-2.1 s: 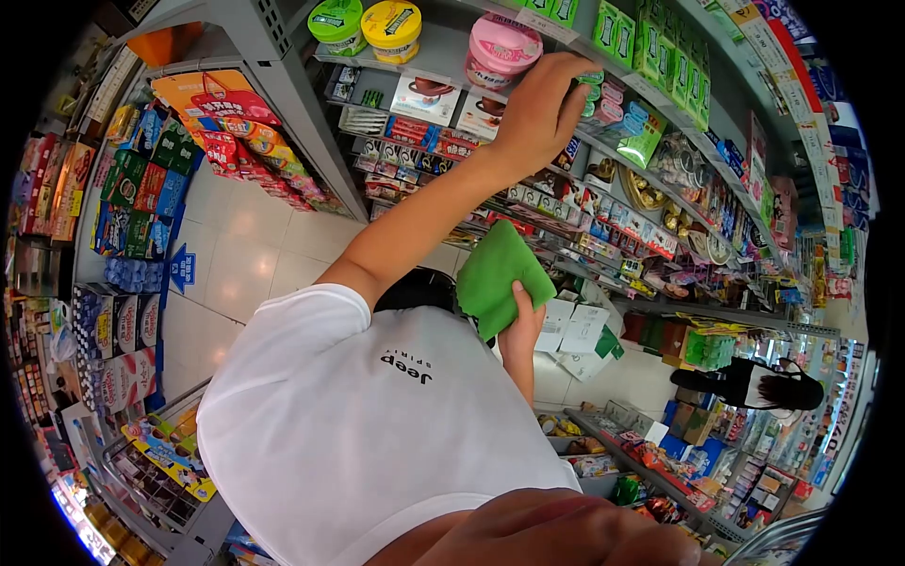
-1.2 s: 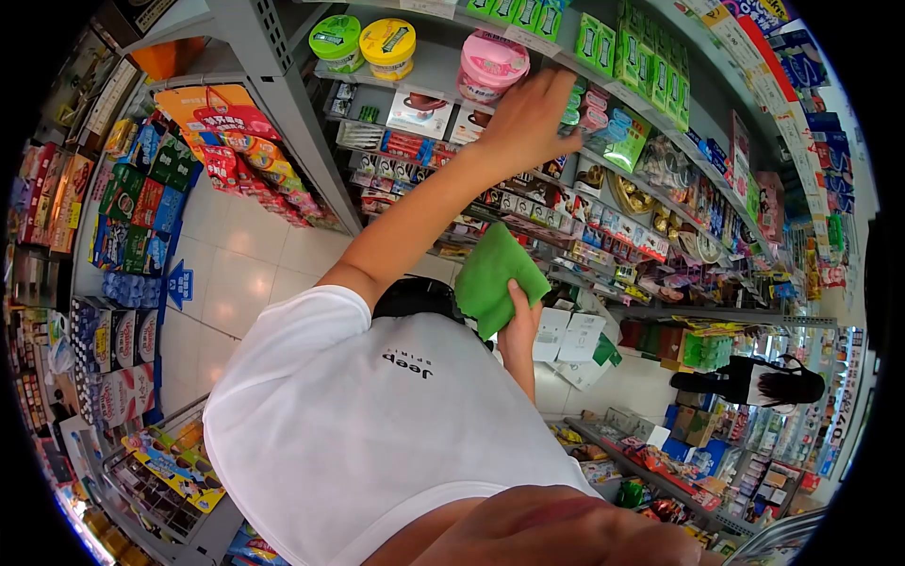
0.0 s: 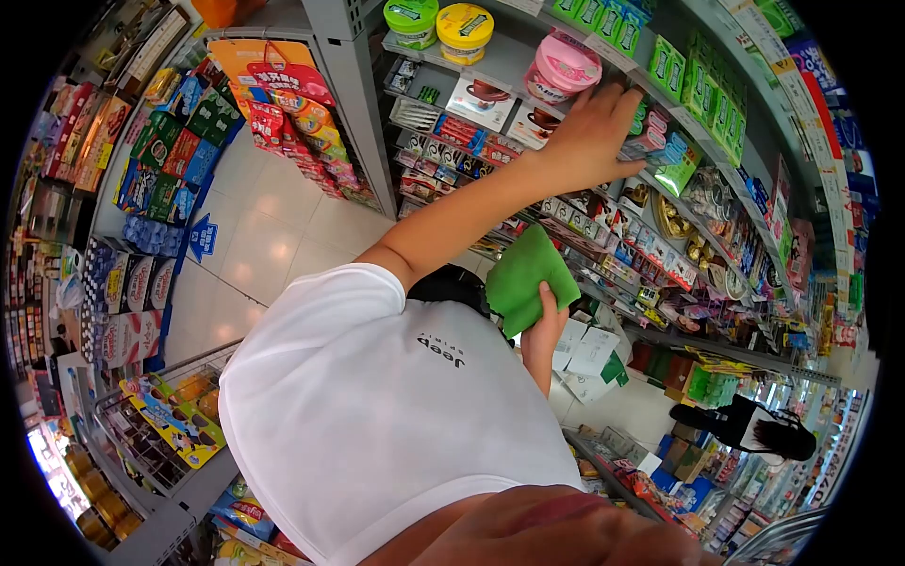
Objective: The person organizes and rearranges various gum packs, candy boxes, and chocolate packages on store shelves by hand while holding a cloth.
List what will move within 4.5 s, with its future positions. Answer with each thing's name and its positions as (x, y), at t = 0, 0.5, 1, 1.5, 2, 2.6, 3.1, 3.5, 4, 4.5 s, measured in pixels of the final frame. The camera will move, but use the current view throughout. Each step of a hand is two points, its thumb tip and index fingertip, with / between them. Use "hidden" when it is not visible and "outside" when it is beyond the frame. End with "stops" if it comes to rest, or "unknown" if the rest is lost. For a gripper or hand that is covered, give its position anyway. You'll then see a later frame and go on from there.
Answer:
green cleaning cloth: (530, 279) (529, 275) (521, 245) (588, 276) (611, 291) (612, 296) (613, 291) (613, 291) (620, 296) (651, 309)
green mint tin with blue lid: hidden hidden (677, 144) (677, 144) (677, 144) (676, 152) (696, 170) (650, 262) (599, 273) (628, 296)
left hand: (639, 162)/(639, 97) (571, 209)/(578, 132) (548, 196)/(555, 127) (679, 205)/(706, 188) (691, 194)/(708, 169) (691, 168)/(703, 156) (702, 192)/(719, 193) (661, 260)/(654, 229) (610, 257)/(615, 260) (635, 301)/(636, 278)
right hand: (545, 284)/(547, 270) (545, 274)/(547, 260) (532, 244)/(530, 230) (598, 277)/(590, 264) (622, 289)/(611, 279) (622, 295)/(612, 285) (625, 292)/(617, 279) (626, 287)/(618, 274) (638, 299)/(629, 283) (646, 319)/(653, 301)

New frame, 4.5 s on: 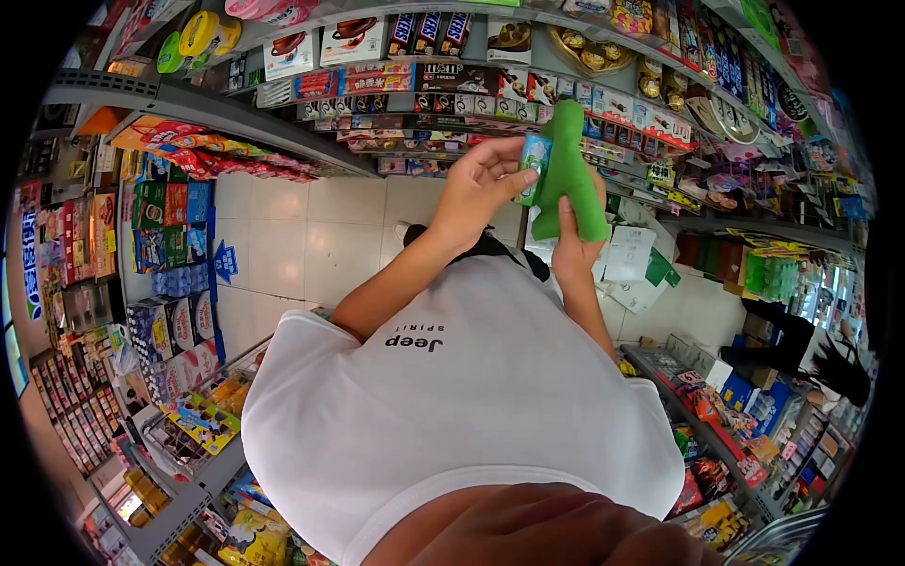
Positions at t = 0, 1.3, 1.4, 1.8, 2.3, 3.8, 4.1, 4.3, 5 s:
green cleaning cloth: (570, 177) (538, 185) (515, 202) (536, 184) (531, 189) (521, 201) (521, 200) (521, 194) (530, 186)
green mint tin with blue lid: (532, 170) (510, 171) (498, 153) (505, 175) (501, 179) (491, 190) (496, 186) (498, 182) (505, 180)
left hand: (528, 173)/(528, 140) (499, 186)/(495, 153) (490, 175)/(486, 146) (495, 190)/(488, 162) (496, 196)/(487, 163) (483, 205)/(478, 167) (487, 203)/(480, 162) (490, 204)/(483, 159) (498, 201)/(492, 151)
right hand: (564, 195)/(570, 164) (529, 209)/(527, 175) (515, 223)/(511, 191) (524, 207)/(525, 178) (524, 210)/(524, 183) (517, 216)/(541, 165) (516, 215)/(551, 160) (514, 213)/(549, 158) (520, 208)/(523, 162)

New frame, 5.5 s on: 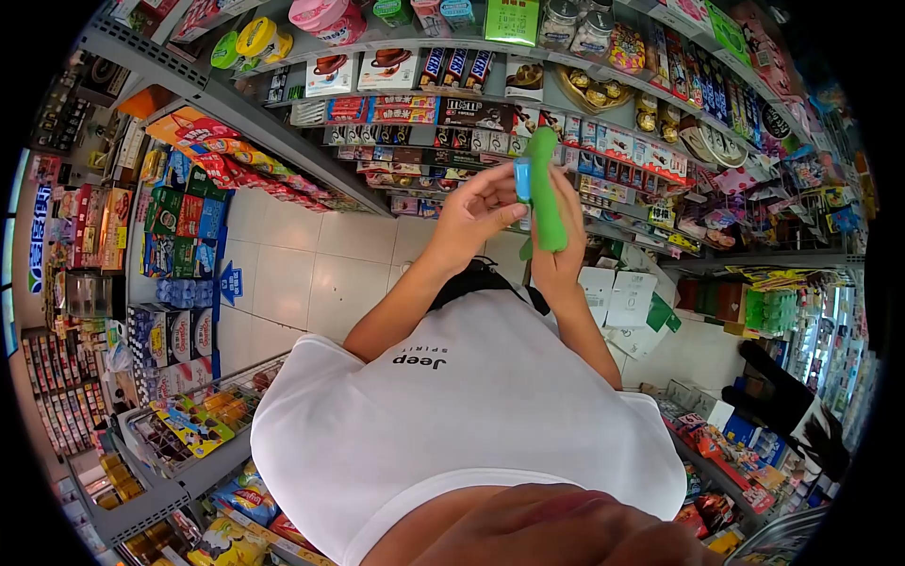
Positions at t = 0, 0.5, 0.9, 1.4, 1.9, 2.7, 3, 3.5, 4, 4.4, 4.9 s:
green cleaning cloth: (544, 194) (546, 196) (548, 198) (555, 202) (548, 205) (550, 219) (555, 210) (540, 227) (540, 215) (540, 220) (522, 232)
green mint tin with blue lid: (522, 190) (523, 176) (525, 177) (531, 184) (526, 180) (535, 188) (529, 187) (512, 166) (507, 169) (511, 170) (486, 94)
left hand: (520, 211)/(516, 167) (521, 198)/(523, 159) (524, 199)/(527, 163) (526, 200)/(528, 165) (529, 198)/(527, 160) (532, 194)/(534, 167) (527, 187)/(527, 168) (507, 170)/(498, 150) (495, 168)/(498, 165) (508, 176)/(491, 163) (483, 101)/(450, 64)
right hand: (538, 217)/(542, 176) (542, 217)/(548, 172) (544, 221)/(549, 178) (550, 215)/(555, 180) (544, 221)/(546, 186) (549, 217)/(555, 185) (549, 215)/(555, 185) (546, 226)/(545, 208) (539, 235)/(542, 195) (539, 230)/(542, 201) (527, 239)/(525, 213)

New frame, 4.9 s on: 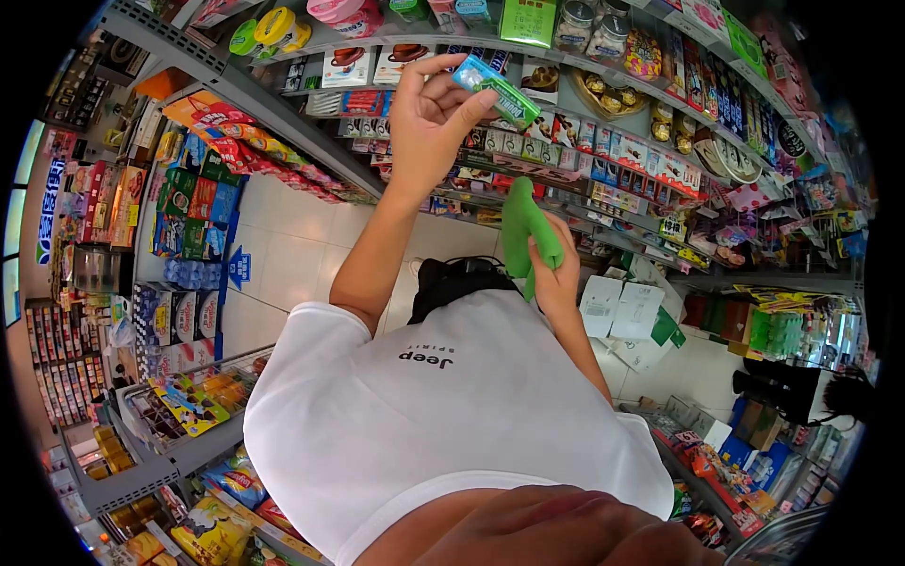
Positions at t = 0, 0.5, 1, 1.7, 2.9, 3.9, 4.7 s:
green mint tin with blue lid: (496, 92) (482, 22) outside outside hidden hidden hidden
left hand: (493, 99)/(462, 60) (487, 43)/(464, 5) (467, 5)/outside (472, 1)/outside (496, 43)/outside (486, 29)/outside (500, 47)/outside

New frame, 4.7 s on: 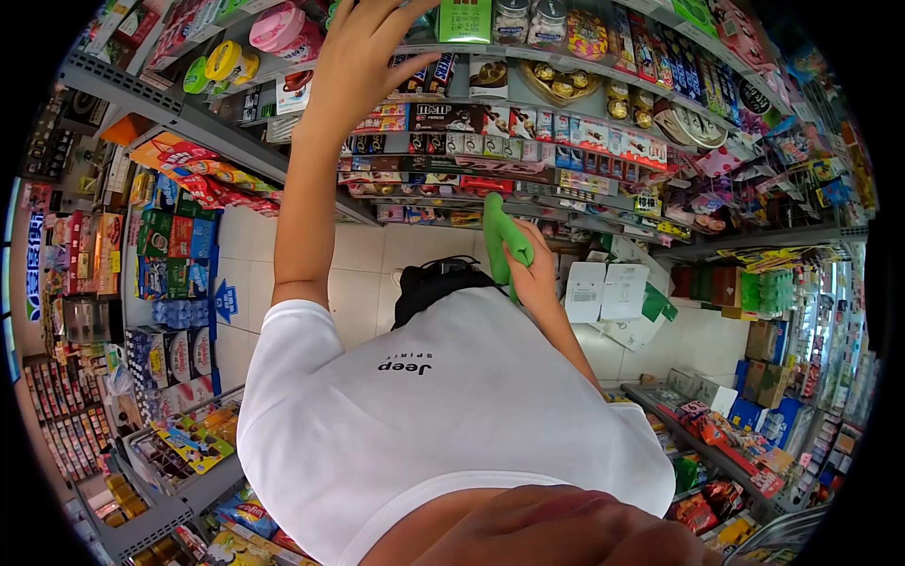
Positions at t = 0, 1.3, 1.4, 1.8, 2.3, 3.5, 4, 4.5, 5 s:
green cleaning cloth: (503, 239) (560, 213) (563, 212) (534, 212) (511, 221) (490, 212) (477, 214) stops
left hand: (433, 51)/outside (553, 221)/(553, 179) (557, 222)/(556, 181) (510, 188)/(522, 195) (489, 180)/(519, 191) (458, 174)/(490, 177) (447, 176)/(478, 178) (451, 174)/(483, 179) (441, 175)/(475, 177)
right hand: (509, 252)/(506, 223) (562, 227)/(545, 206) (576, 228)/(558, 203) (526, 229)/(531, 197) (583, 232)/(598, 209) (715, 133)/(738, 119) (707, 121)/(729, 112) (711, 118)/(732, 111) (698, 67)/(718, 58)

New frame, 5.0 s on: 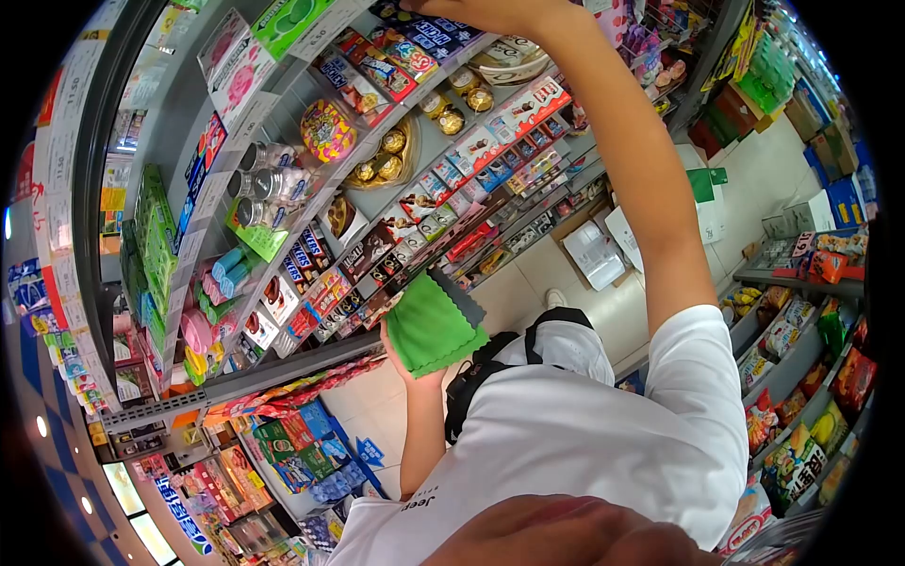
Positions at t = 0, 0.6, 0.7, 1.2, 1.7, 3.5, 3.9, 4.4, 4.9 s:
left hand: (385, 321)/(409, 298) (385, 327)/(409, 303) (388, 324)/(413, 300) (392, 322)/(416, 299) (394, 321)/(417, 301) (394, 322)/(419, 302) (396, 322)/(419, 303) (395, 327)/(420, 305) (404, 320)/(428, 299)
right hand: (425, 7)/outside outside outside outside outside outside (438, 16)/outside (445, 7)/outside (577, 149)/(593, 115)

